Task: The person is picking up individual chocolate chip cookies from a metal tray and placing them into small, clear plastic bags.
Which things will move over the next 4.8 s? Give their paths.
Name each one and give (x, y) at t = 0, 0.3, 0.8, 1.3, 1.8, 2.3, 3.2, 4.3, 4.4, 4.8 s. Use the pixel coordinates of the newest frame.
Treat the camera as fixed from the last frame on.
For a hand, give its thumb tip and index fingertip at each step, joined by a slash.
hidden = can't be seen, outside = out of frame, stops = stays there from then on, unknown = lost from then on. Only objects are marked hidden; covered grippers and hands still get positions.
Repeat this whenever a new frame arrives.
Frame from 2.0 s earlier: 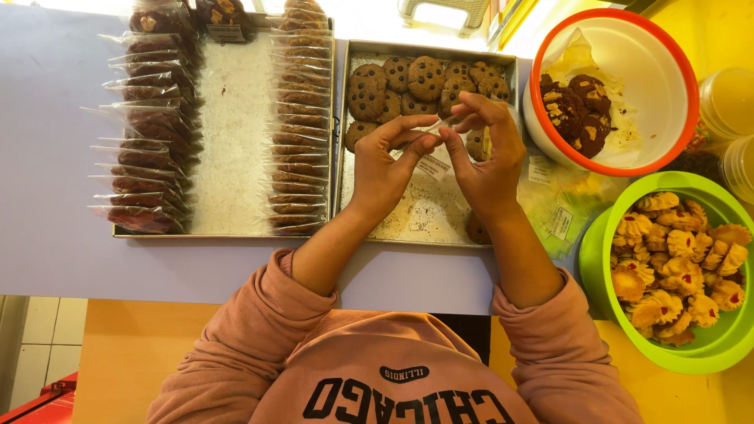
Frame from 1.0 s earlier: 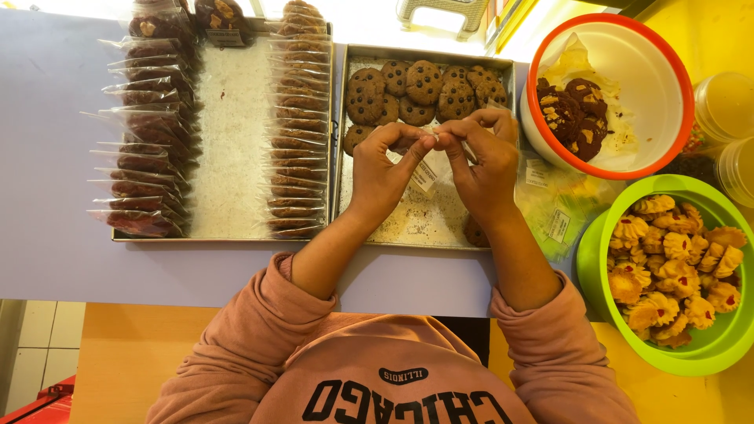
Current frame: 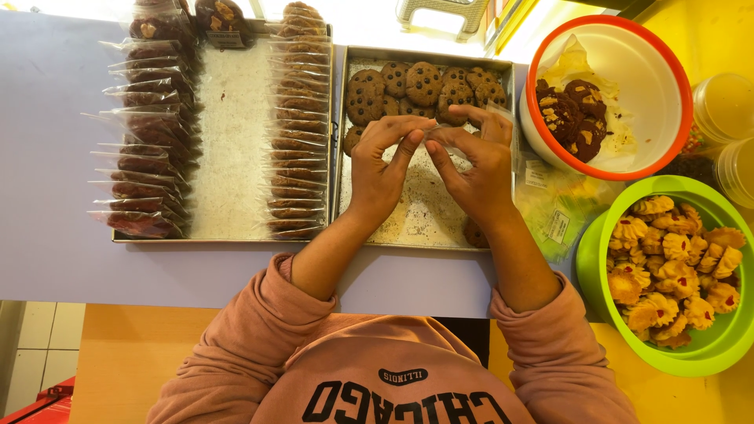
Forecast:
small clear plastic bag with label: (434, 137) (432, 129) (423, 127) (422, 125) (421, 129) (424, 129) (432, 136) (426, 131) stops
left hand: (420, 128)/(434, 122) (420, 130)/(433, 116) (413, 129)/(406, 98) (408, 125)/(388, 98) (413, 126)/(387, 100) (402, 124)/(414, 124) (426, 133)/(435, 116) (414, 127)/(416, 130) stops
right hand: (429, 142)/(429, 139) (430, 139)/(423, 136) (435, 137)/(423, 133) (433, 139)/(421, 128) (432, 143)/(422, 129) (439, 141)/(423, 131) (446, 137)/(436, 147) (593, 78)/(616, 90) (584, 82)/(610, 93) (580, 84)/(620, 88)

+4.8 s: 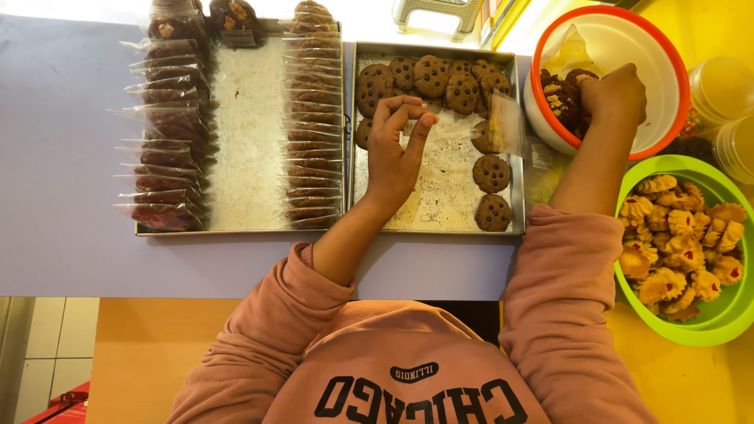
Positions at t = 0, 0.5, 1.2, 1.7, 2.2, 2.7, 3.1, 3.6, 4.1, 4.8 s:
dark chocolate cookie with nut pieces: (580, 84) (583, 84) (607, 79) (654, 72) (633, 1) (659, 20) (592, 25) (517, 90) (521, 83) (501, 93)
left hand: (431, 117)/(431, 120) (431, 118)/(431, 121) (431, 117)/(431, 121) (432, 117)/(430, 122) (431, 117)/(431, 121) (433, 117)/(433, 120) (431, 118)/(431, 121) (423, 110)/(428, 117) (421, 108)/(426, 118) (435, 112)/(418, 84)
right hand: (581, 75)/(620, 78) (585, 73)/(623, 68) (633, 75)/(655, 68) (693, 74)/(705, 45) (636, 27)/(638, 24) (651, 39)/(662, 20) (563, 51)/(583, 31) (495, 117)/(503, 101) (500, 107)/(486, 112) (485, 116)/(466, 131)

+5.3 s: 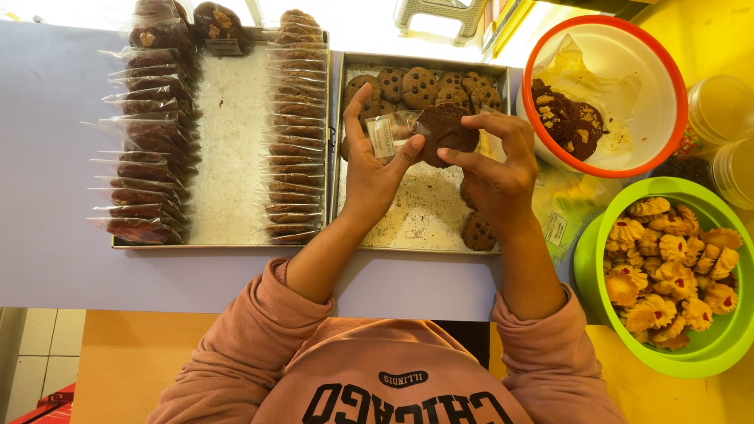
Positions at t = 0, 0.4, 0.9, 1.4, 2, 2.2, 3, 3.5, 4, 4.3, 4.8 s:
small clear plastic bag with label: (406, 133) (396, 129) (399, 130) (402, 133) (404, 135) (405, 132) (412, 139) (418, 141) (424, 141) (429, 142) (425, 149)
dark chocolate cookie with nut pieces: (445, 134) (435, 127) (432, 128) (437, 133) (443, 134) (443, 133) (440, 141) (430, 147) (436, 147) (432, 147) (421, 153)
left hand: (413, 138)/(362, 88) (406, 134)/(354, 86) (420, 139)/(355, 80) (424, 144)/(362, 81) (393, 121)/(392, 126) (389, 119)/(388, 124) (418, 137)/(396, 111) (420, 141)/(390, 93) (420, 140)/(405, 110) (400, 127)/(430, 122) (433, 147)/(439, 129)
right hand: (453, 138)/(443, 152) (469, 138)/(472, 112) (449, 140)/(468, 120) (459, 137)/(470, 117) (460, 137)/(475, 120) (460, 137)/(475, 121) (456, 139)/(473, 125) (442, 147)/(463, 132) (454, 141)/(473, 132) (454, 139)/(474, 133) (442, 146)/(460, 134)

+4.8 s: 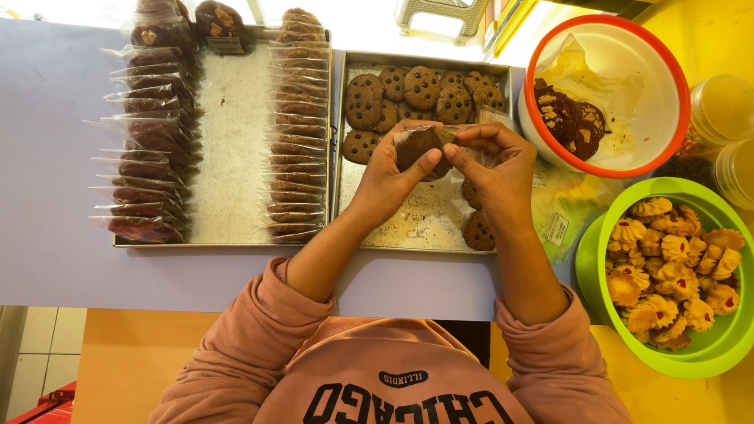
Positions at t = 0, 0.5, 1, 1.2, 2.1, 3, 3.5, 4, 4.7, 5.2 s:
small clear plastic bag with label: (426, 148) (438, 139) (445, 132) (438, 140) (427, 144) (432, 143) (435, 146) (436, 140) (434, 134) (437, 132)
dark chocolate cookie with nut pieces: (423, 152) (429, 149) (443, 142) (435, 146) (426, 146) (431, 143) (434, 143) (435, 139) (436, 137) (438, 134)
left hand: (434, 146)/(440, 128) (431, 148)/(449, 126) (436, 181)/(413, 98) (427, 155)/(414, 95) (429, 143)/(429, 131) (424, 138)/(421, 142) (419, 138)/(414, 156) (419, 139)/(411, 159) (413, 147)/(407, 169) (416, 146)/(408, 166)
right hand: (444, 145)/(461, 133) (468, 146)/(449, 122) (431, 158)/(430, 137) (430, 158)/(431, 140) (448, 140)/(441, 130) (462, 135)/(445, 141) (465, 140)/(465, 156) (460, 136)/(465, 152) (464, 146)/(473, 171) (467, 147)/(470, 170)

